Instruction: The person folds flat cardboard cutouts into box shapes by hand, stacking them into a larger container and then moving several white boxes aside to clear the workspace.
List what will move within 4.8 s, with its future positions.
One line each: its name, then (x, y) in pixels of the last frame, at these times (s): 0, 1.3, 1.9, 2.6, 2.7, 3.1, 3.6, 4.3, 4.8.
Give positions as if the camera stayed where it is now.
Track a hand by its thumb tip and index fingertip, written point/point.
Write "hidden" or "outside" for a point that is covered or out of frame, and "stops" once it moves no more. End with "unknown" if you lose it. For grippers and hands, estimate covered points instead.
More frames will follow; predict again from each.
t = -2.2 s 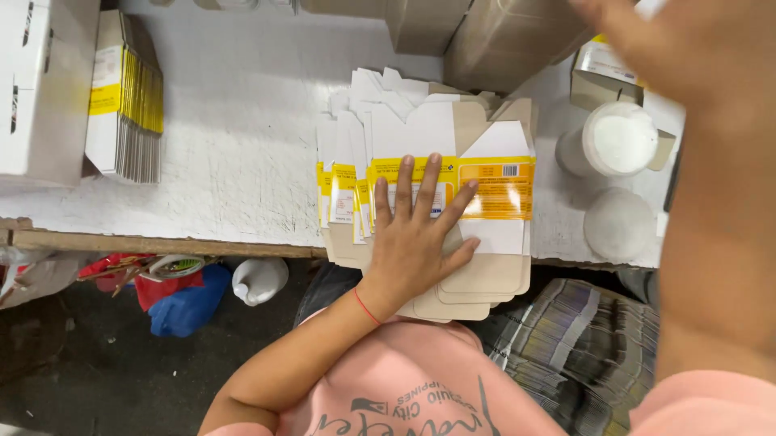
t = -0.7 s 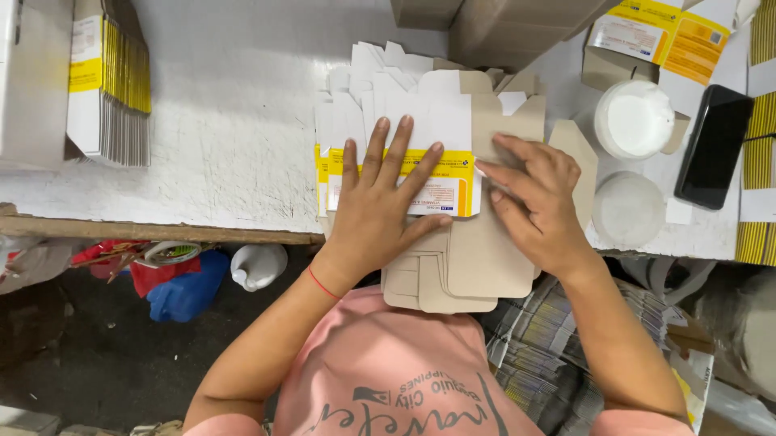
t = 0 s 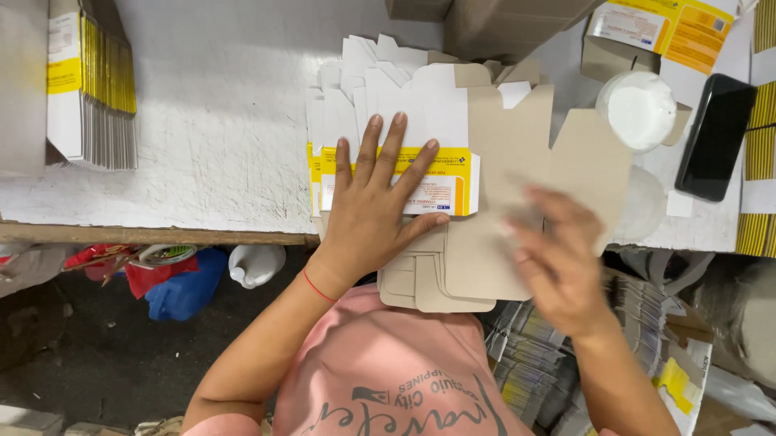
flat cardboard box cutout: (491, 179) (456, 185) hidden hidden hidden hidden hidden hidden hidden
flat cardboard box cutout: hidden outside (474, 174) (482, 176) (478, 169) (472, 169) (481, 169) (452, 173) (459, 176)
left hand: (448, 222)/(434, 143) (479, 243)/(480, 178) (470, 242)/(473, 188) (446, 216)/(426, 134) (445, 210)/(430, 135) (446, 212)/(432, 138) (445, 209)/(430, 137) (462, 220)/(460, 155) (480, 229)/(480, 171)
right hand: (531, 250)/(518, 217) outside (568, 312)/(543, 247) (502, 211)/(535, 144) (494, 198)/(492, 152) (494, 183)/(474, 153) (581, 220)/(595, 176) (482, 207)/(508, 157) unknown

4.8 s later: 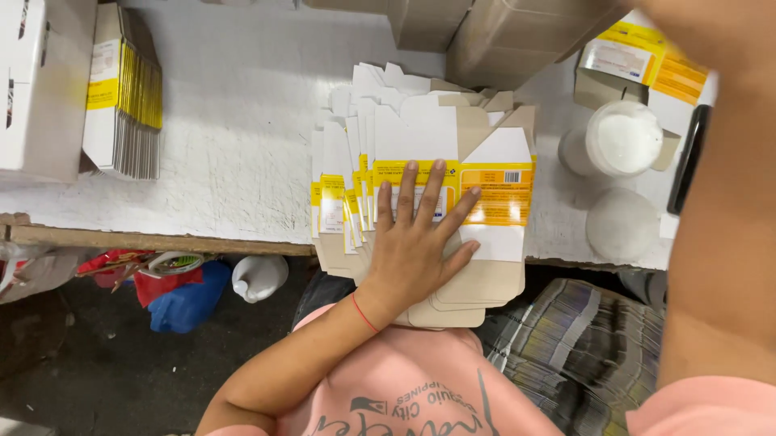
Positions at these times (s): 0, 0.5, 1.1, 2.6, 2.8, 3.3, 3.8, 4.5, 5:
flat cardboard box cutout: hidden (606, 63) (457, 188) (462, 187) (442, 190) (448, 189) (448, 189) hidden hidden
flat cardboard box cutout: hidden hidden hidden hidden hidden hidden hidden (446, 202) (474, 197)
left hand: (475, 244)/(475, 189) (476, 242)/(475, 188) (397, 214)/(391, 170) (435, 222)/(421, 154) (439, 224)/(422, 155) (474, 242)/(473, 179) (472, 241)/(468, 178) (432, 290)/(424, 224) (446, 231)/(429, 158)

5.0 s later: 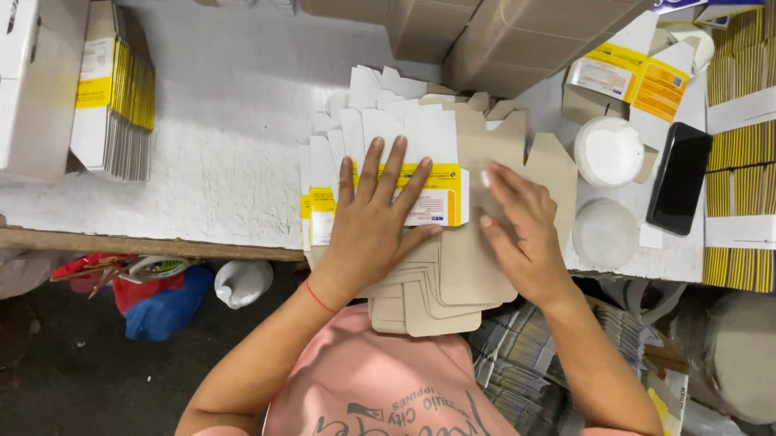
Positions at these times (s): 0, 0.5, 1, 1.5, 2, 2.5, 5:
flat cardboard box cutout: (467, 197) (470, 199) (475, 197) (468, 199) (468, 198) (472, 196) (444, 205)
left hand: (439, 230)/(426, 158) (439, 232)/(424, 161) (439, 229)/(423, 160) (437, 229)/(422, 162) (437, 232)/(422, 162) (439, 230)/(424, 162) (464, 257)/(464, 197)
right hand: (485, 222)/(490, 172) (480, 212)/(463, 175) (520, 259)/(495, 224) (567, 244)/(572, 192) (488, 202)/(464, 177) (493, 217)/(468, 198) unknown

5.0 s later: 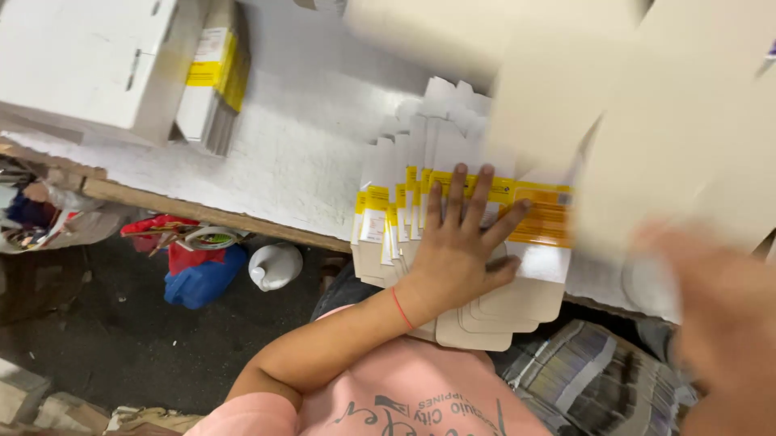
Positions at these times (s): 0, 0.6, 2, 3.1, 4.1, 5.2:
flat cardboard box cutout: hidden (529, 213) (532, 205) (539, 213) (497, 205) (502, 207)
left hand: (515, 265)/(521, 205) (454, 228)/(468, 160) (493, 236)/(484, 170) (491, 237)/(486, 172) (519, 255)/(526, 195) (521, 253)/(524, 193)

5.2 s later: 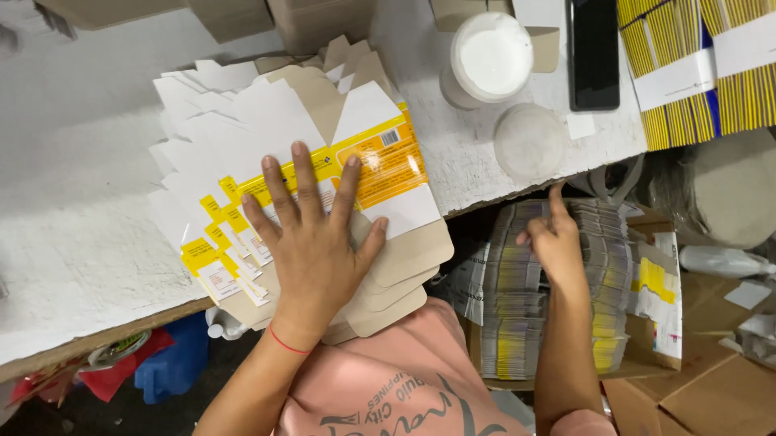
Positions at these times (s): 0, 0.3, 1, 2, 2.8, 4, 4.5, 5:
stack of folded yellow-and-white cartons: (303, 194) (303, 194) (337, 195) (289, 237) (321, 133) (310, 126) (333, 104) (348, 53)
left hand: (380, 220)/(349, 158) (379, 226)/(347, 162) (260, 204)/(183, 156) (216, 279)/(161, 233) (257, 252)/(33, 116) (303, 170)/(275, 107) (328, 146)/(299, 91) (341, 87)/outside
right hand: (535, 228)/(554, 188) (462, 218)/(478, 158) (377, 181)/(416, 106) (330, 244)/(333, 153) (368, 214)/(367, 105) (323, 87)/outside (350, 8)/outside (538, 204)/(528, 131)

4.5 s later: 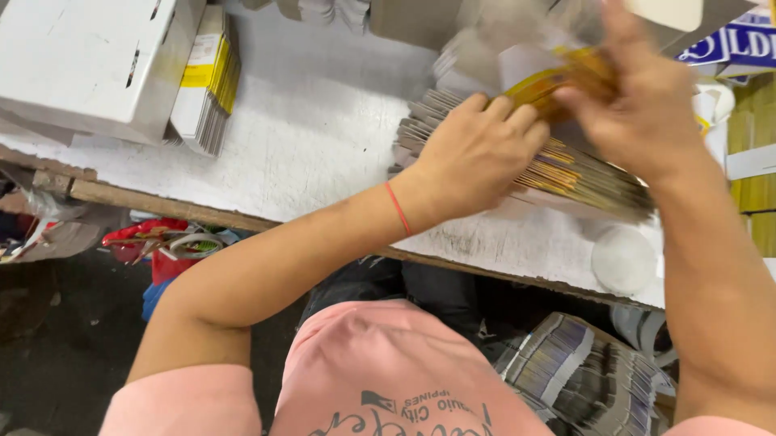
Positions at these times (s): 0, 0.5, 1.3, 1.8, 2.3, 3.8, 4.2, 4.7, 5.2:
stack of folded yellow-and-white cartons: (527, 151) (555, 125) (554, 147) (552, 168) (553, 176) (535, 110) (531, 121) (529, 116) (535, 111)
left hand: (515, 175)/(526, 131) (541, 143)/(551, 75) (550, 206)/(589, 80) (502, 179)/(495, 97) (486, 178)/(467, 127) (483, 196)/(441, 66) (488, 198)/(453, 76) (480, 200)/(444, 88) (480, 201)/(442, 96)
right hand: (582, 99)/(621, 22) (671, 279)/(689, 221) (545, 196)/(652, 140) (562, 254)/(583, 198) (576, 248)/(594, 198) (528, 211)/(554, 161) (530, 219)/(551, 175) (514, 220)/(536, 186) (531, 225)/(548, 192)

